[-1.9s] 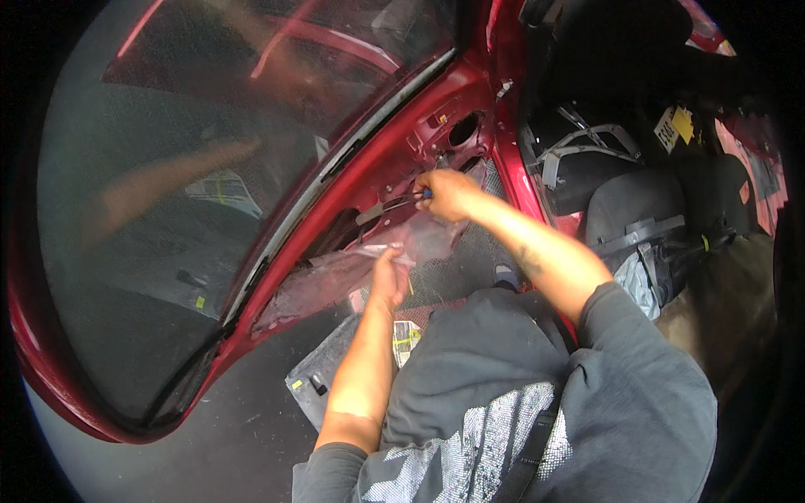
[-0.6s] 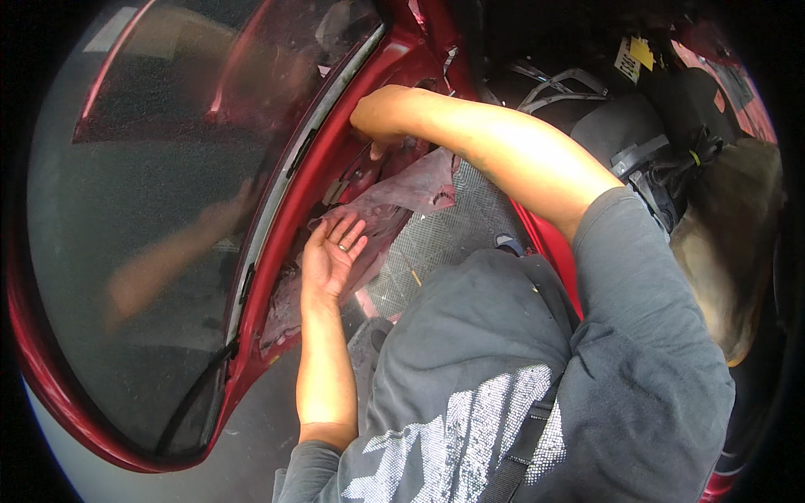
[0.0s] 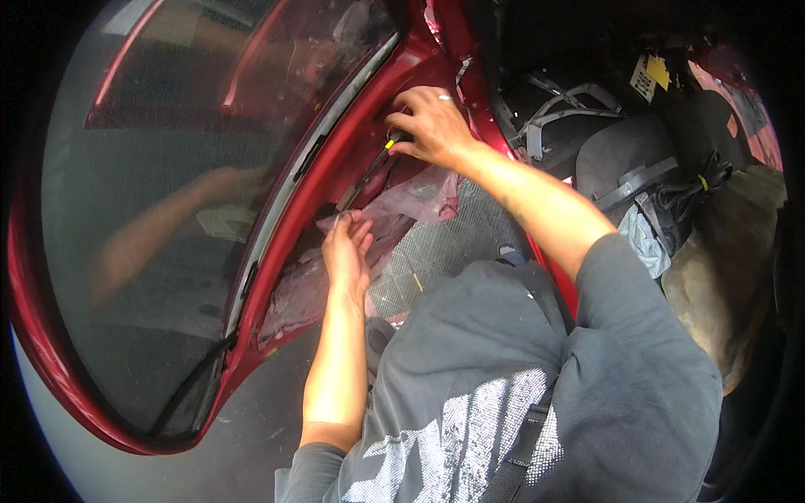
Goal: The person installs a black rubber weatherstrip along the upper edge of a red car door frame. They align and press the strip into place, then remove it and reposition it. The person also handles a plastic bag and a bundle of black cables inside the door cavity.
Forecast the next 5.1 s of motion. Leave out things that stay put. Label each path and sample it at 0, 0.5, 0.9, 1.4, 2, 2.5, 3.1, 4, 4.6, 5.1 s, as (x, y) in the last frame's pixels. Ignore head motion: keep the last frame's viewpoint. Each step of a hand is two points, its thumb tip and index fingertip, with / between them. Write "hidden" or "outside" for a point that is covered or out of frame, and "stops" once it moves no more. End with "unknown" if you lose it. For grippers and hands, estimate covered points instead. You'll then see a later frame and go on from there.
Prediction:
translucent grayish plastic sheet: (371, 233) (358, 246) (359, 246) (369, 224) (359, 241) (346, 251) (337, 246) (373, 214) stops
black inner door handle with cables: (400, 136) (412, 117) (409, 112) (409, 113) (403, 115) (412, 113) (410, 112) (410, 120) stops
left hand: (345, 218)/(356, 215) (364, 239)/(375, 236) (368, 246)/(378, 243) (359, 228)/(366, 227) (363, 235)/(367, 233) (367, 242)/(370, 238) (348, 220)/(355, 218) (332, 203)/(342, 202) stops
right hand: (395, 150)/(394, 118) (406, 125)/(411, 133) (398, 110)/(401, 122) (388, 108)/(405, 126) (386, 109)/(397, 124) (402, 116)/(401, 131) (398, 121)/(403, 128) (453, 203)/(449, 188) (450, 203)/(447, 194) (453, 205)/(445, 200)

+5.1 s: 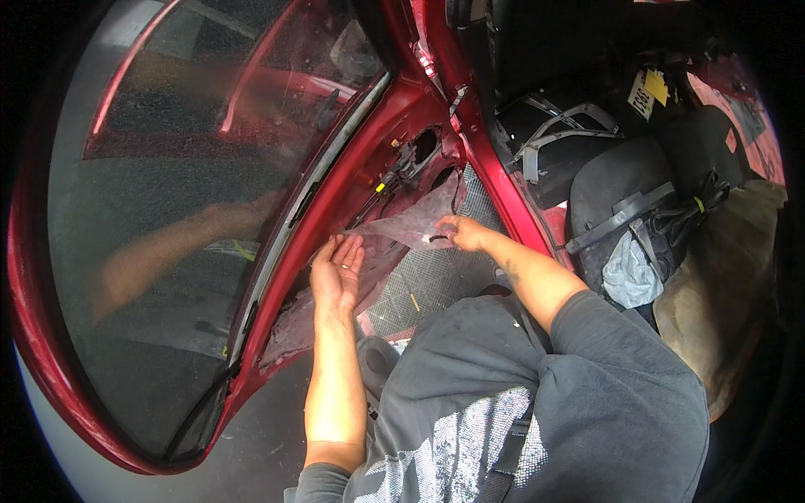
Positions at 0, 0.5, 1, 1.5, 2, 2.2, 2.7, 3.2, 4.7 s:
translucent grayish plastic sheet: (372, 249) (377, 243) (380, 239) (345, 272) (390, 238) (386, 232) (379, 238) (390, 235) (365, 247)
black inner door handle with cables: (405, 157) (405, 157) (405, 157) (404, 167) (366, 150) (362, 146) (366, 149) (361, 155) (422, 212)
left hand: (330, 238)/(340, 236) (329, 237)/(338, 235) (331, 241)/(340, 236) (406, 193)/(392, 158) (360, 179)/(348, 155) (350, 176)/(337, 152) (354, 177)/(342, 156) (351, 182)/(341, 161) (392, 216)/(392, 198)
right hand: (449, 235)/(441, 230) (490, 199)/(490, 195) (448, 138)/(448, 140) (448, 142)/(450, 140) (438, 135)/(442, 135) (433, 125)/(437, 123) (425, 128)/(446, 136) (429, 134)/(451, 132) (481, 289)/(485, 273)

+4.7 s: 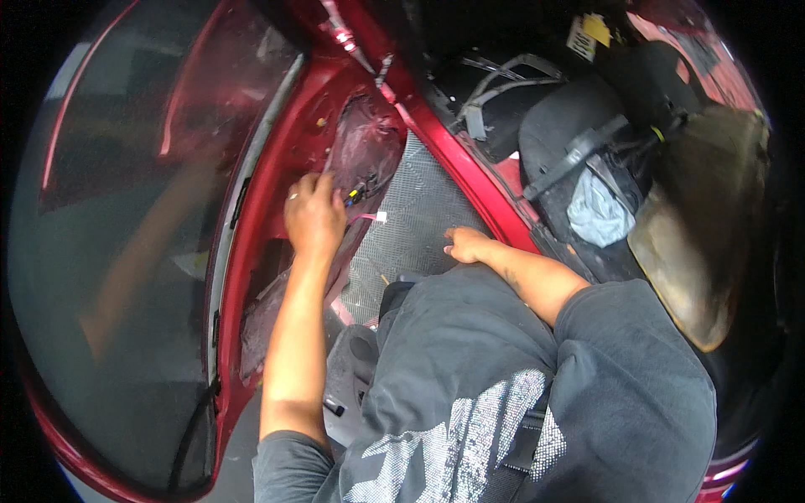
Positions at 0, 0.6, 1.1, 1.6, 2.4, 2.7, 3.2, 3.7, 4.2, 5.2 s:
red rear car door: (229, 251) (229, 251) (229, 251) (229, 348) (468, 259) (580, 156) (581, 125) stops
left hand: (333, 195)/(328, 177) (326, 350)/(327, 339) (221, 483)/(206, 476) outside/(223, 492) outside outside (426, 491)/(428, 488) outside outside (49, 287)/(51, 266)
right hand: (444, 252)/(446, 236) (473, 312)/(482, 301) (469, 354)/(478, 337) (476, 455)/(479, 435) outside outside outside outside (439, 475)/(437, 477) (291, 292)/(284, 266)

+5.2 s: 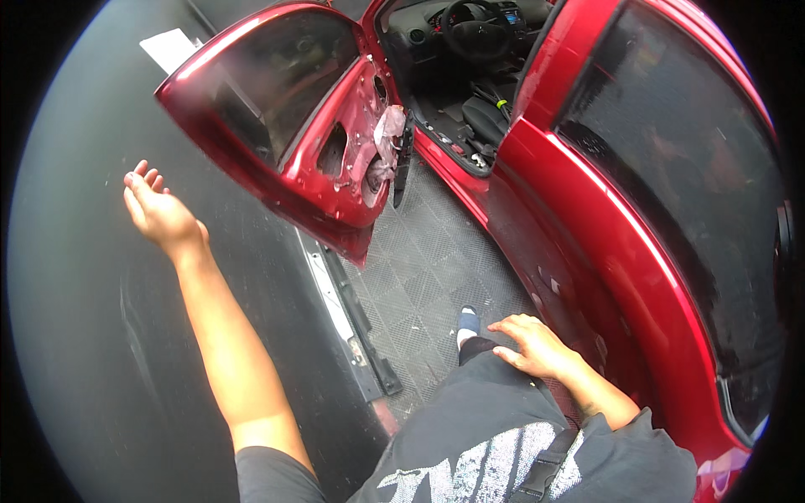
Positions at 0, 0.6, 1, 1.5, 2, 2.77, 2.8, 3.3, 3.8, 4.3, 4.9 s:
red front car door: (317, 116) (332, 111) (343, 108) (329, 121) (352, 106) stops
left hand: (126, 184)/(143, 165) (168, 150)/(182, 155) (176, 159)/(171, 168) (180, 196)/(169, 203) (385, 166)/(383, 171) (394, 162)/(397, 166) (394, 162)/(396, 165) (384, 147)/(383, 149) (395, 156)/(393, 162) (393, 159)/(392, 163) (396, 154)/(397, 154)
right hand: (496, 354)/(491, 329) (483, 220)/(477, 210) (480, 188)/(472, 181) (443, 170)/(435, 164) (442, 152)/(439, 150) (406, 153)/(413, 150) (405, 152)/(411, 152) (405, 148)/(410, 160) (410, 152)/(402, 159) stops

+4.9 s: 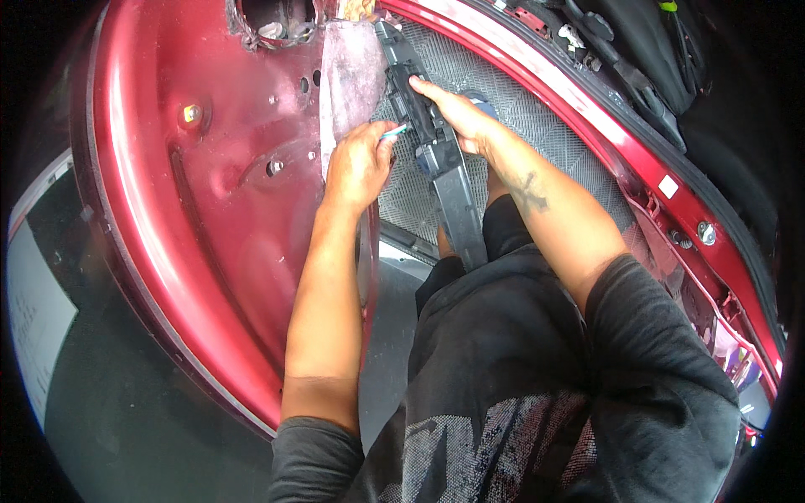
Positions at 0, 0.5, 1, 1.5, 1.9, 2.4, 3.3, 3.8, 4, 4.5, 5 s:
long black window switch panel: (434, 141) (431, 143) (443, 183) (438, 189) (437, 184) (442, 189) (438, 196) (435, 195) (433, 201) (425, 178) (431, 179)
multicolored wire bundle with connector: (395, 131) (394, 127) (411, 154) (405, 142) (405, 144) (410, 150) (406, 148) (407, 154) (413, 165) (414, 169) (417, 180)
left hand: (393, 137)/(390, 127) (394, 127)/(389, 122) (404, 153)/(400, 148) (402, 144)/(394, 137) (404, 147)/(394, 138) (404, 152)/(394, 147) (404, 153)/(394, 146) (405, 159)/(394, 155) (408, 169)/(394, 168) (413, 175)/(401, 172) (419, 183)/(404, 178)
right hand: (412, 80)/(403, 99) (434, 99)/(413, 123) (443, 130)/(421, 155) (439, 144)/(422, 154) (439, 142)/(429, 142) (439, 143)/(426, 144) (433, 142)/(425, 153) (419, 173)/(422, 159) (427, 184)/(421, 170) (421, 206)/(435, 153) (442, 206)/(456, 180)

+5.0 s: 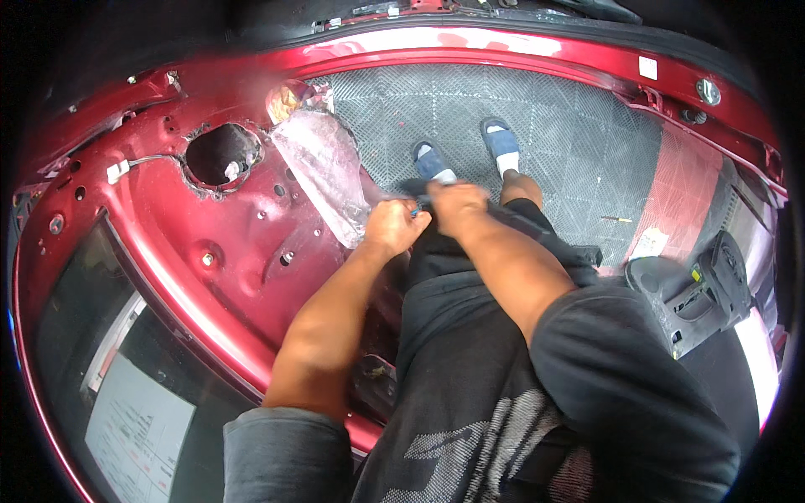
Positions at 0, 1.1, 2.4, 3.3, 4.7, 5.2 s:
long black window switch panel: (434, 201) (625, 16) hidden hidden hidden hidden
crumpled pinkish plastic sheet: (324, 170) (332, 168) (347, 185) (346, 199) (373, 309) (374, 252)
left hand: (420, 213)/(407, 215) (415, 221)/(401, 209) (382, 247)/(389, 250) (429, 239)/(396, 253) (419, 370)/(398, 381) (409, 328)/(404, 325)
right hand: (456, 220)/(457, 189) outside (537, 198)/(527, 171) (349, 225)/(350, 185) (423, 158)/(404, 138) (601, 125)/(596, 103)

